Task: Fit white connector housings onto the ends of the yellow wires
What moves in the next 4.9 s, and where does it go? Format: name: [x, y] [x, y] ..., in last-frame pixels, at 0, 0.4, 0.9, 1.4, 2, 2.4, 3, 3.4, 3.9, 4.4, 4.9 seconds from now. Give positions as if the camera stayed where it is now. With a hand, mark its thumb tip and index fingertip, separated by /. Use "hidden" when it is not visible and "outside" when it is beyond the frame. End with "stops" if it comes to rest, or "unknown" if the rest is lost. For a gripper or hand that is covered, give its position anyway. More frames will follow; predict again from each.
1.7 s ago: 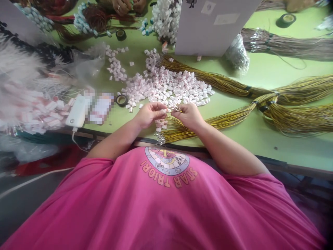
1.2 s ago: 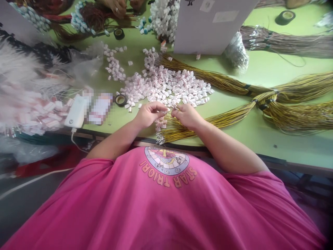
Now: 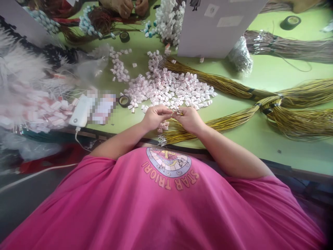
white connector housing: hidden hidden [143, 104] [170, 112] [172, 115] hidden hidden hidden hidden hidden hidden
white connector housing: hidden hidden hidden hidden hidden [147, 108] [164, 110] [171, 111] [171, 113] hidden hidden
left hand: [173, 117]/[171, 114] [155, 113]/[156, 110] [145, 108]/[146, 106] [170, 115]/[169, 110] [174, 119]/[172, 116] [148, 112]/[150, 109] [162, 114]/[162, 113] [169, 116]/[168, 112] [171, 117]/[169, 113] [156, 114]/[158, 112] [142, 107]/[142, 107]
right hand: [172, 115]/[175, 120] [174, 112]/[175, 115] [176, 116]/[178, 119] [174, 114]/[176, 119] [171, 117]/[173, 121] [174, 114]/[176, 117] [175, 117]/[180, 120] [175, 116]/[178, 117] [176, 117]/[180, 119] [174, 116]/[182, 119] [175, 118]/[179, 120]

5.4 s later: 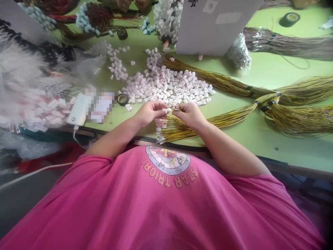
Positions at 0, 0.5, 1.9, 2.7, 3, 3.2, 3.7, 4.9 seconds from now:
white connector housing: [129, 107] [129, 107] [132, 105] [167, 110] [169, 111] [169, 110] [170, 110] [170, 112]
left hand: [168, 112]/[167, 109] [169, 114]/[169, 110] [135, 109]/[135, 103] [166, 112]/[165, 108] [169, 112]/[167, 108] [168, 111]/[165, 106] [170, 112]/[166, 108] [174, 117]/[169, 115]

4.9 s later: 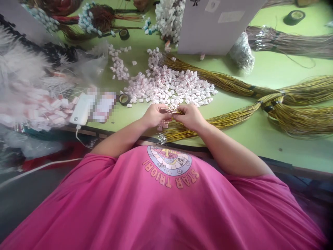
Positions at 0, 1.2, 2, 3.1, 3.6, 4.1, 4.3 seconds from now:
white connector housing: hidden hidden hidden [151, 109] [169, 111] [170, 112] [171, 114]
left hand: [176, 117]/[171, 115] [129, 107]/[128, 101] [168, 115]/[167, 110] [148, 113]/[149, 111] [166, 115]/[165, 112] [172, 117]/[170, 114] [171, 118]/[170, 116]

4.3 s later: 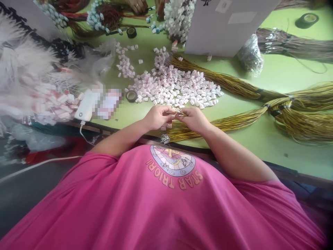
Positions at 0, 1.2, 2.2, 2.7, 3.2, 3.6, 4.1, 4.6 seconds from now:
white connector housing: hidden hidden hidden [156, 102] [164, 104] [171, 106] [169, 106] [172, 105]
left hand: [175, 117]/[174, 116] [173, 112]/[171, 108] [179, 117]/[176, 114] [155, 105]/[156, 103] [164, 104]/[164, 106] [169, 109]/[170, 107] [168, 109]/[168, 105] [170, 108]/[170, 104]

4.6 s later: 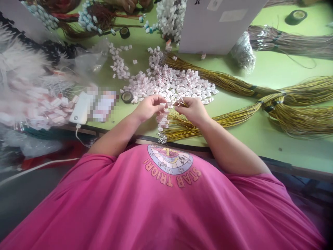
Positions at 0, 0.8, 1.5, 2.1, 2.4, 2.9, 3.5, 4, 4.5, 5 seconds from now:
white connector housing: [168, 105] [174, 105] [174, 110] hidden hidden hidden hidden hidden hidden hidden
white connector housing: hidden hidden hidden [137, 100] [166, 110] [172, 108] [171, 110] hidden hidden hidden
white connector housing: hidden hidden hidden hidden hidden hidden hidden hidden [136, 97] [171, 107]
left hand: [166, 107]/[166, 104] [174, 109]/[172, 105] [174, 115]/[174, 112] [138, 103]/[138, 103] [161, 112]/[163, 108] [169, 110]/[169, 108] [171, 113]/[171, 111] [155, 110]/[156, 107] [134, 101]/[136, 98] [168, 108]/[170, 106]

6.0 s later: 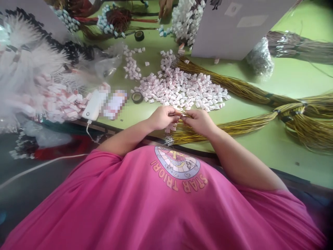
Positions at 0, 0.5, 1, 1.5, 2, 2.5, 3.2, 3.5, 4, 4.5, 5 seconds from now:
white connector housing: hidden [148, 97] [176, 110] [180, 111] [182, 114] [182, 114] [182, 115] [182, 115] hidden hidden hidden
white connector housing: hidden hidden hidden hidden hidden hidden hidden hidden hidden [155, 100] [180, 114]
left hand: [179, 119]/[180, 117] [146, 101]/[148, 101] [178, 110]/[174, 115] [179, 112]/[179, 113] [181, 116]/[182, 112] [182, 117]/[182, 113] [182, 118]/[183, 116] [182, 119]/[183, 118] [160, 108]/[163, 105] [154, 104]/[155, 103] [181, 118]/[181, 113]
right hand: [183, 117]/[185, 122] [185, 117]/[185, 121] [185, 116]/[188, 121] [186, 116]/[189, 117] [186, 117]/[191, 121] [188, 118]/[188, 120] [184, 118]/[189, 122] [184, 119]/[188, 124] [187, 115]/[185, 114] [186, 117]/[188, 120] [187, 117]/[189, 120]

